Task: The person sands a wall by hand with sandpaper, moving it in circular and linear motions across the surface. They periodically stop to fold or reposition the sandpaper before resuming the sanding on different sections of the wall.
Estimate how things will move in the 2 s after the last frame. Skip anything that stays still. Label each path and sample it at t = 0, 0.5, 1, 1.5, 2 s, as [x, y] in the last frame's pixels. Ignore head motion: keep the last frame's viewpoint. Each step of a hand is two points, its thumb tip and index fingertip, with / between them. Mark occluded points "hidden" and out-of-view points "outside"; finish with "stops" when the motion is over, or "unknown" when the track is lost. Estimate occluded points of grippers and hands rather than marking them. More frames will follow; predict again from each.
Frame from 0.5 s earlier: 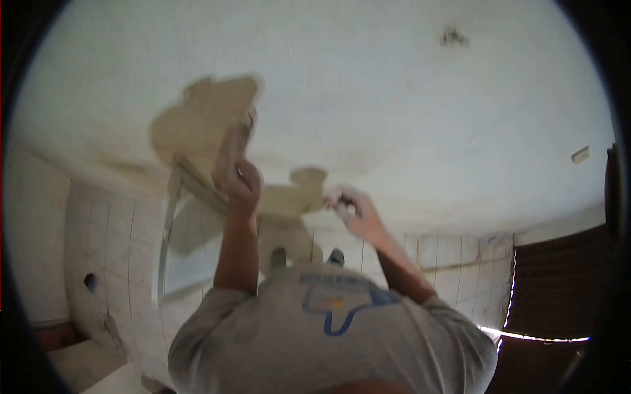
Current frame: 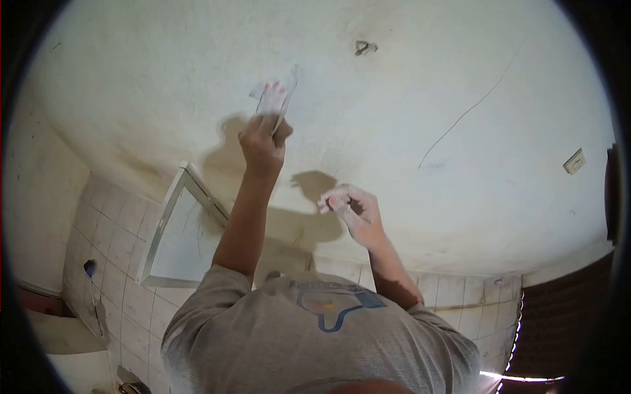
piece of sandpaper: [276, 90] [304, 121] [269, 85] [268, 86] [287, 135]
left hand: [287, 123]/[284, 111] [311, 136]/[299, 102] [274, 125]/[278, 89] [279, 105]/[272, 72] [299, 150]/[291, 129]
right hand: [332, 201]/[324, 202] [359, 221]/[353, 220] [357, 235]/[351, 238] [377, 227]/[359, 232] [392, 229]/[380, 235]

